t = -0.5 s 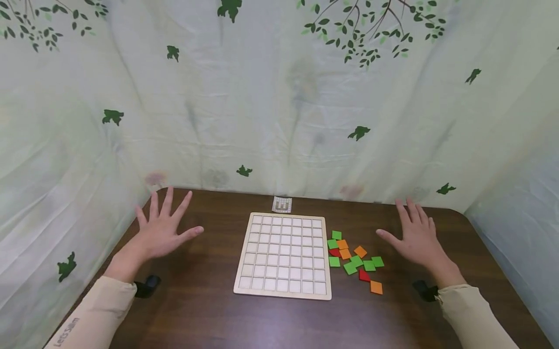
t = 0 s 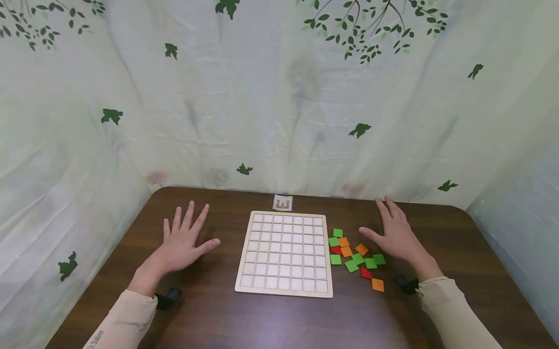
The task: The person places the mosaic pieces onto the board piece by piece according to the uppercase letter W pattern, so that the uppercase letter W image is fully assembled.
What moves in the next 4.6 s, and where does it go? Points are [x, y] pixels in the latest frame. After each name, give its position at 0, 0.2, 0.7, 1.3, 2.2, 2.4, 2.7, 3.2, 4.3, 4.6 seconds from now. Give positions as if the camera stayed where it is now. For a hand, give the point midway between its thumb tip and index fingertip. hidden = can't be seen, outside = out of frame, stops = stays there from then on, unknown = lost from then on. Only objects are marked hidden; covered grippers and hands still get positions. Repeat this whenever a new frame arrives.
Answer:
green square tile: [338, 233] [338, 233] [338, 233] [338, 233] [337, 230] [337, 230] [337, 229] [336, 227] [320, 228] [317, 230]
left hand: [205, 221] [211, 225] [227, 233] [239, 247] [240, 262] [240, 263] unknown
right hand: [360, 213] [354, 214] [336, 224] [331, 230] [330, 229] [329, 230] [330, 229] [329, 227] [313, 229] [310, 232]

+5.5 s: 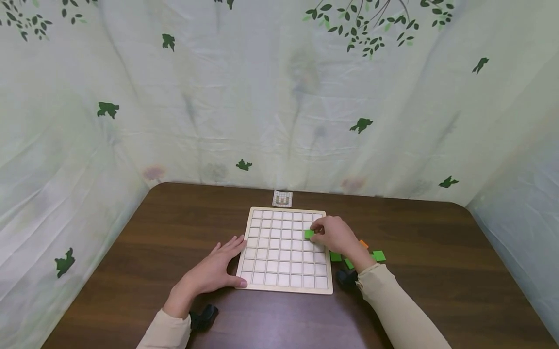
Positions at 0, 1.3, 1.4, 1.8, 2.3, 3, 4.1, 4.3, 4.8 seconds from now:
right hand: [302, 235] [300, 236] [301, 235] [313, 227] [334, 227] [335, 235] stops

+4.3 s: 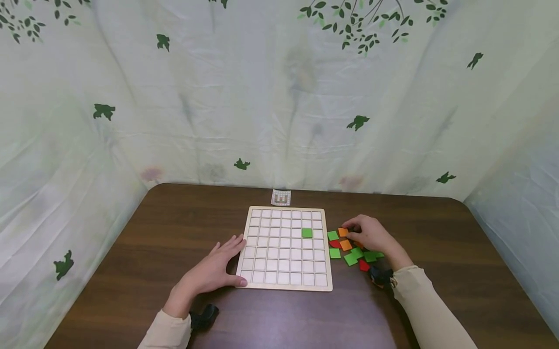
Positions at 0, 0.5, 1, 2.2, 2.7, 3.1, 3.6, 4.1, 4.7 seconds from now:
orange square tile: [343, 232] [345, 231] [342, 228] [324, 228] [317, 231] [312, 236] [309, 242] stops
right hand: [337, 232] [337, 231] [336, 229] [316, 230] [309, 233] [305, 237] [302, 242] stops

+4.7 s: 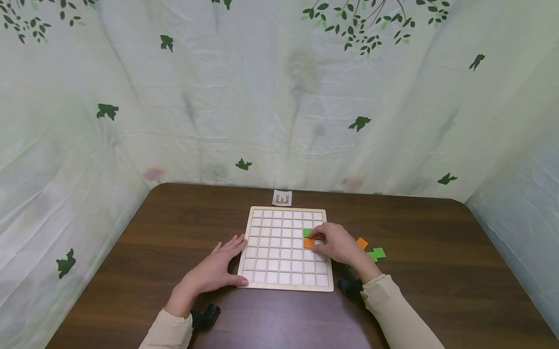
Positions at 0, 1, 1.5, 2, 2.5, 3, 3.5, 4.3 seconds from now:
right hand: [302, 244] [333, 230] [342, 230] [332, 231] [327, 233] stops

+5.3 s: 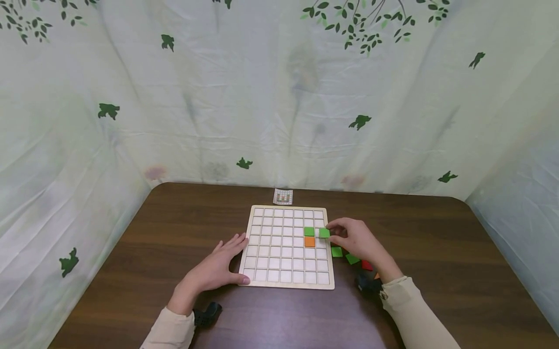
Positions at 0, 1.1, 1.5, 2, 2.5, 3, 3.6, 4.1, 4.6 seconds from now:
green square tile: [324, 233] [315, 246] [313, 250] stops
right hand: [319, 234] [310, 247] [308, 250] [307, 253] [306, 253] [307, 251] [323, 243] [334, 242] [333, 238]

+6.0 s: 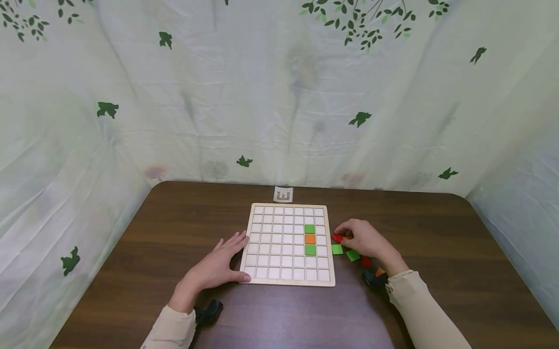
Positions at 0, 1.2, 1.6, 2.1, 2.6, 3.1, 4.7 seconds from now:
red quarter-circle tile: [338, 238] [327, 246] [321, 253] [314, 259] stops
right hand: [330, 238] [319, 248] [313, 254] [307, 261] [303, 263] [305, 262] [312, 252]

